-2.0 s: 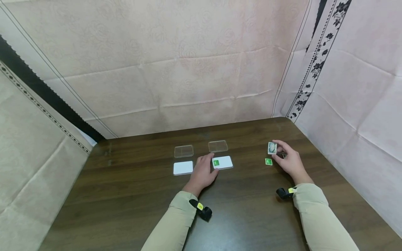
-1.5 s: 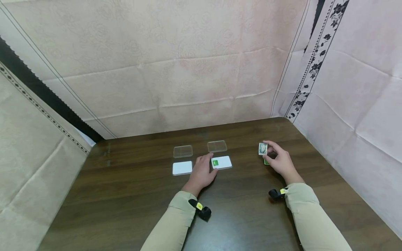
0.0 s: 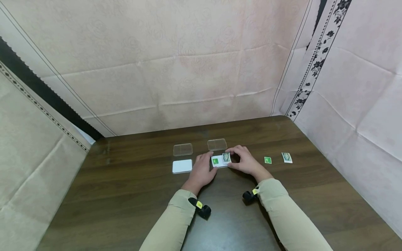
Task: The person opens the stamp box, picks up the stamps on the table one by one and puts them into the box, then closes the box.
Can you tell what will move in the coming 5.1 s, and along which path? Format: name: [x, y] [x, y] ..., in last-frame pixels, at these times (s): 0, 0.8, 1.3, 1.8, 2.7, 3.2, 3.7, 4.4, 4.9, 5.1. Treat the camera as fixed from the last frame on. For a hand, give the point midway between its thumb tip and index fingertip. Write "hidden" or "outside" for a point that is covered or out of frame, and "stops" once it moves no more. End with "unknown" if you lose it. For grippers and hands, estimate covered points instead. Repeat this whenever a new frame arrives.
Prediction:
right hand: [225, 159] [224, 159] [223, 159] [223, 158] [225, 153] [228, 147] [243, 146] [281, 146] [286, 153] [285, 155]

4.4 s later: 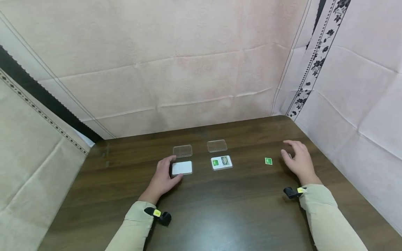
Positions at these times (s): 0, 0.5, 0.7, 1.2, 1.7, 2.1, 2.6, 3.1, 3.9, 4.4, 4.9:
right hand: [281, 147] [287, 153] [285, 155] [286, 157] [285, 157] [284, 156] [284, 156] [284, 156] [284, 156] stops

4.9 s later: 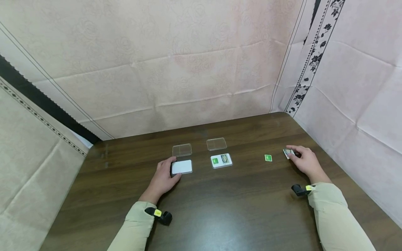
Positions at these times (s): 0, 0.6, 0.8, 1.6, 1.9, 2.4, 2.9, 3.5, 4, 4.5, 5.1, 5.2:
white stamp with oval picture: [289, 153] [289, 152] [289, 151] [287, 147] [282, 145] [267, 143] [249, 144] [228, 147] [213, 150] [196, 157] [187, 162] [187, 162]
right hand: [286, 150] [287, 148] [289, 147] [287, 145] [284, 143] [268, 142] [249, 143] [229, 145] [215, 148] [197, 155] [187, 159] [186, 160]

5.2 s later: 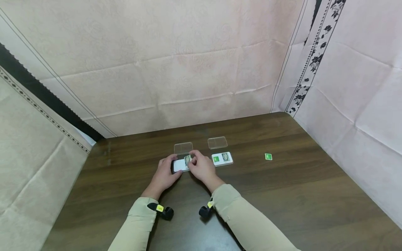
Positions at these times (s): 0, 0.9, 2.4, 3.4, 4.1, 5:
right hand: [187, 158] [185, 159] [185, 159] [220, 148] [267, 150] [266, 152]

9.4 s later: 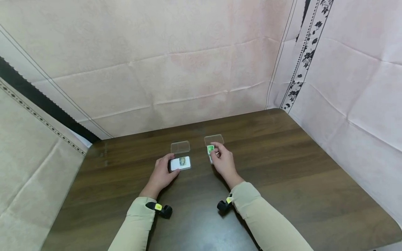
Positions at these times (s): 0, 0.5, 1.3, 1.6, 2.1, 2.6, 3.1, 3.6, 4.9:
small green stamp: [210, 149] [190, 155] [176, 162] stops
right hand: [210, 148] [190, 154] [174, 158] [172, 158] [172, 159] [171, 159] [176, 156] [182, 159] [182, 158]

